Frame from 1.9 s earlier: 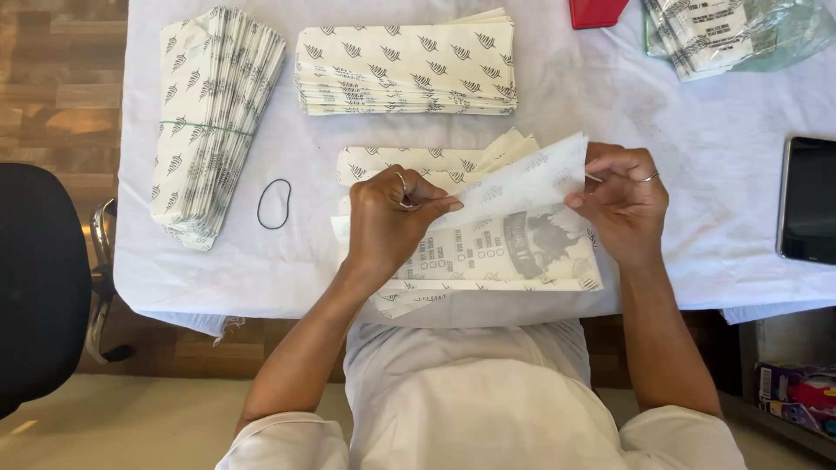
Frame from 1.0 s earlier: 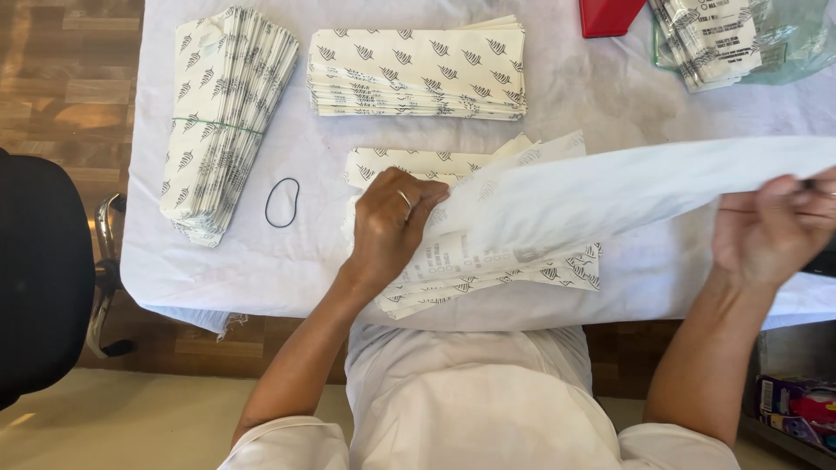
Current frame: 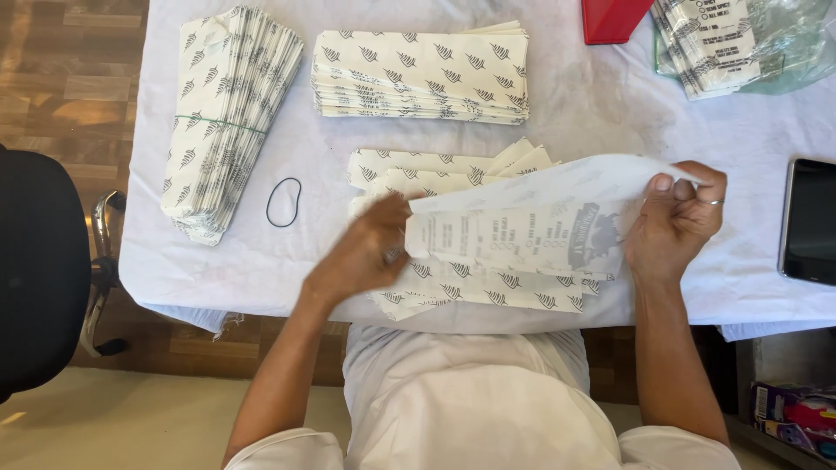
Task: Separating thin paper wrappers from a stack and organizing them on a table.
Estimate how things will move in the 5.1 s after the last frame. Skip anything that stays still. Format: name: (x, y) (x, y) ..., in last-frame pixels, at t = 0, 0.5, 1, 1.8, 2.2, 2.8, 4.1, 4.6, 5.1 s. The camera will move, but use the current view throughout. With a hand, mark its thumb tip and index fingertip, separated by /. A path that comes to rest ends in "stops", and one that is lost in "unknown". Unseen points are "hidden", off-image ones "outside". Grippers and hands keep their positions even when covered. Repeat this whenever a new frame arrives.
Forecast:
fern-printed paper wrapper: (536, 222) (480, 270) (474, 256) (474, 256) (474, 256) (474, 256) hidden hidden hidden
fern-printed paper wrapper: (421, 63) (421, 63) (425, 63) (422, 62) (523, 189) (524, 217) (653, 160) (624, 159) (632, 158)
fern-printed paper wrapper: hidden hidden hidden hidden hidden (528, 194) (491, 226) (483, 207) (485, 193)
left hand: (407, 246)/(433, 235) (404, 114)/(402, 67) (405, 98)/(394, 104) (374, 108)/(399, 102) (471, 182)/(462, 180) (477, 210)/(469, 208) (467, 233)/(465, 238) (455, 212)/(444, 148) (451, 187)/(451, 180)
right hand: (662, 175)/(676, 178) (613, 248)/(564, 240) (532, 269)/(523, 230) (530, 264)/(522, 226) (615, 202)/(619, 146) (618, 215)/(608, 186) (778, 186)/(806, 154) (745, 179)/(762, 152) (751, 178)/(750, 146)

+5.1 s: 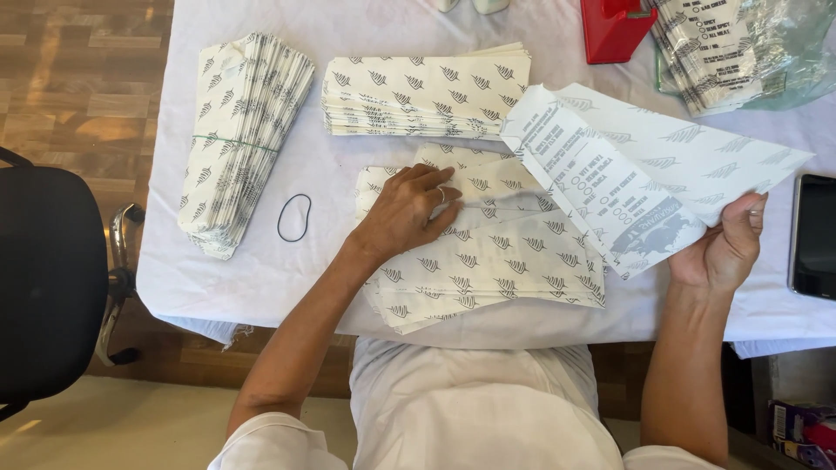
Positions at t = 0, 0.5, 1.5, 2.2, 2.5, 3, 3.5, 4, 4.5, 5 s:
fern-printed paper wrapper: (634, 176) (616, 193) (515, 244) (637, 212) (523, 229) (499, 232) (499, 232) hidden hidden hidden
fern-printed paper wrapper: (490, 209) (492, 231) hidden hidden hidden hidden hidden hidden hidden hidden
fern-printed paper wrapper: (428, 82) (428, 82) (428, 82) (428, 82) (428, 82) (428, 82) (512, 166) (524, 242) (527, 237) (635, 233)
left hand: (456, 203)/(457, 197) (479, 280)/(464, 252) (471, 249)/(440, 255) (467, 245)/(472, 240) (388, 196)/(400, 198) (406, 113)/(412, 87) (466, 180)/(459, 190) (482, 243)/(476, 247) (489, 242)/(474, 239) (472, 210)/(459, 222)
right hand: (753, 195)/(752, 164) (719, 191)/(720, 171) (595, 234)/(633, 200) (755, 206)/(790, 203) (614, 226)/(618, 227) (627, 219)/(590, 236) (628, 202)/(619, 182) (631, 239)/(606, 207) (600, 231)/(640, 208) (763, 211)/(780, 190)

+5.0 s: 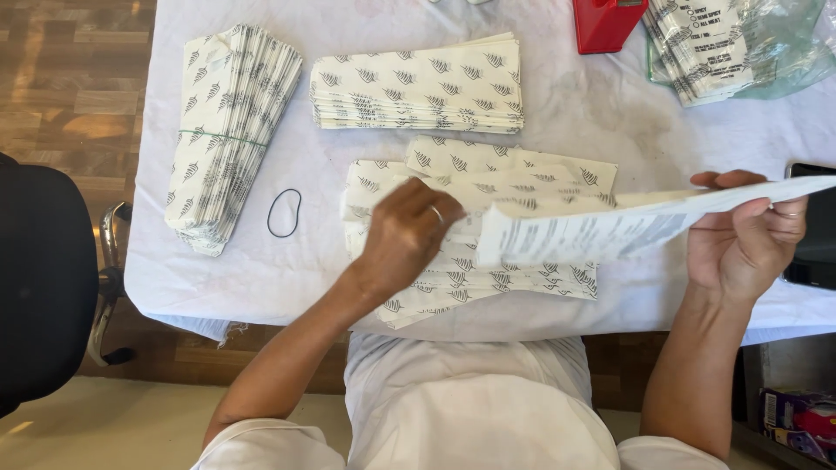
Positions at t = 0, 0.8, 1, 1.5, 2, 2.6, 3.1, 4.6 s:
fern-printed paper wrapper: (627, 225) (528, 250) (528, 245) (631, 201) (493, 222) (483, 223) hidden hidden
fern-printed paper wrapper: (417, 74) (417, 74) (417, 74) (417, 74) (417, 74) (435, 111) (530, 229) (556, 268)
left hand: (462, 203)/(449, 215) (471, 248)/(465, 249) (470, 251)/(453, 248) (437, 205)/(438, 211) (369, 125)/(368, 117) (402, 122)/(403, 141) (478, 238)/(470, 238) (444, 205)/(455, 217)
right hand: (754, 200)/(771, 179) (608, 216)/(636, 189) (605, 224)/(639, 206) (796, 192)/(811, 183) (584, 213)/(571, 231) (594, 209)/(593, 209) (668, 210)/(602, 181) (656, 218)/(666, 210)

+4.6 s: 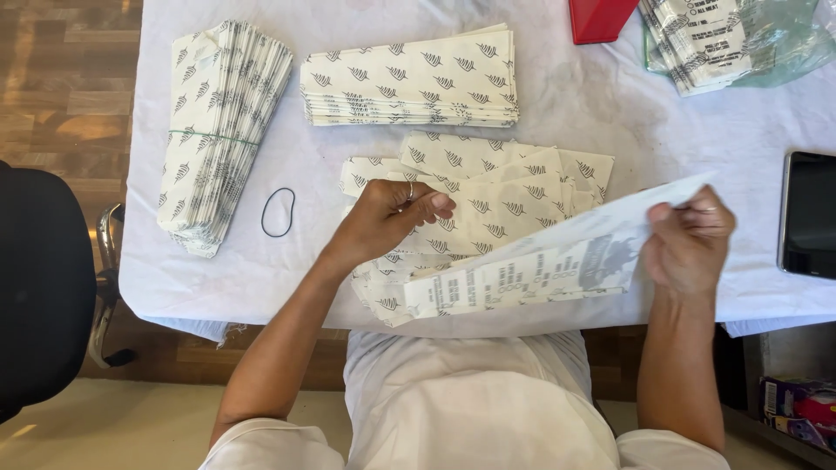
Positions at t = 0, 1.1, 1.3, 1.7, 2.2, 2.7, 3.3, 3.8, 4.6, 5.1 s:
fern-printed paper wrapper: (555, 261) (514, 251) (538, 219) (551, 277) (533, 252) (599, 231) (464, 253) (464, 253) hidden hidden
left hand: (441, 200)/(452, 212) (466, 248)/(442, 249) (437, 206)/(433, 200) (494, 283)/(493, 253) (487, 261)/(484, 253) (413, 223)/(447, 224) (337, 138)/(338, 128) (403, 131)/(395, 82) (471, 324)/(502, 246) (463, 288)/(491, 234)
right hand: (656, 209)/(667, 200) (595, 233)/(616, 243) (661, 241)/(665, 226) (658, 216)/(670, 230) (630, 233)/(640, 221) (732, 190)/(758, 192) (597, 217)/(570, 225) (484, 301)/(468, 236) (476, 206)/(494, 132) (490, 179)/(496, 143)

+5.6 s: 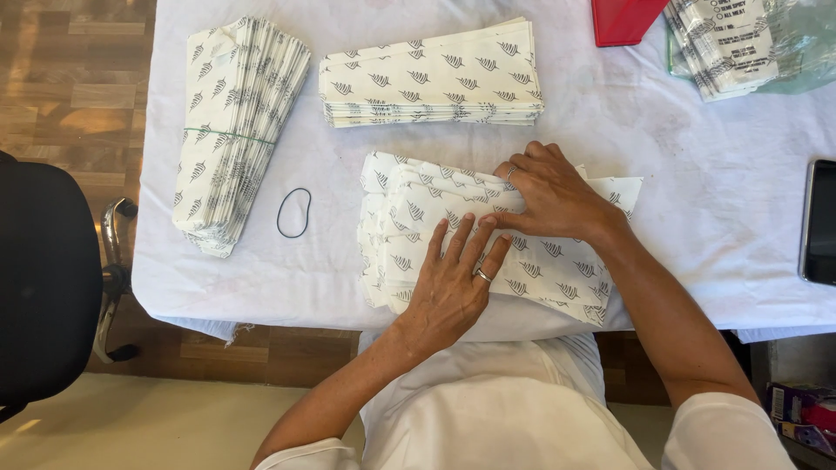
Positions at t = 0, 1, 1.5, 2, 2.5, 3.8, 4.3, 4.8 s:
fern-printed paper wrapper: (431, 67) (431, 67) (431, 67) (433, 64) (544, 192) (541, 242) (531, 258) (607, 321)
fern-printed paper wrapper: hidden hidden hidden hidden hidden hidden (536, 220) (528, 242)
loose pile of paper wrappers: (494, 235) (509, 207) (516, 208) (532, 215) stops
left hand: (480, 278)/(507, 236) (501, 221)/(486, 181) (486, 198)/(462, 160) (412, 104)/(415, 104) (488, 225)/(480, 215) (498, 245)/(488, 235) (492, 252)/(479, 246) (492, 213)/(486, 212)
right hand: (484, 225)/(501, 188) (512, 207)/(509, 158) (505, 241)/(506, 181) (515, 239)/(518, 182) (673, 182)/(644, 145) (600, 242)/(620, 222) (598, 255)/(612, 247) (712, 283)/(702, 252)

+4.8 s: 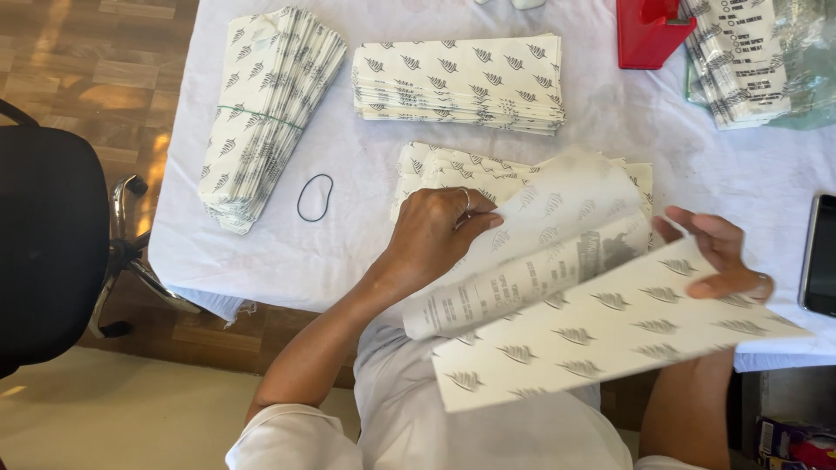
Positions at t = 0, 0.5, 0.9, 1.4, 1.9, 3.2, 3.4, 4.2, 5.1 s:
fern-printed paper wrapper: (601, 326) (726, 322) (790, 320) (791, 335) (797, 314) (559, 257) (553, 241) (650, 204) (527, 252)
fern-printed paper wrapper: (529, 248) (571, 218) (589, 232) (601, 244) (577, 225) (538, 194) (538, 194) hidden hidden
left hand: (496, 219)/(490, 219) (547, 196)/(563, 200) (570, 220)/(573, 231) (571, 248)/(581, 262) (550, 220)/(551, 225) (504, 247)/(493, 249) (503, 245)/(486, 242) (489, 183)/(484, 186) (417, 116)/(413, 107)

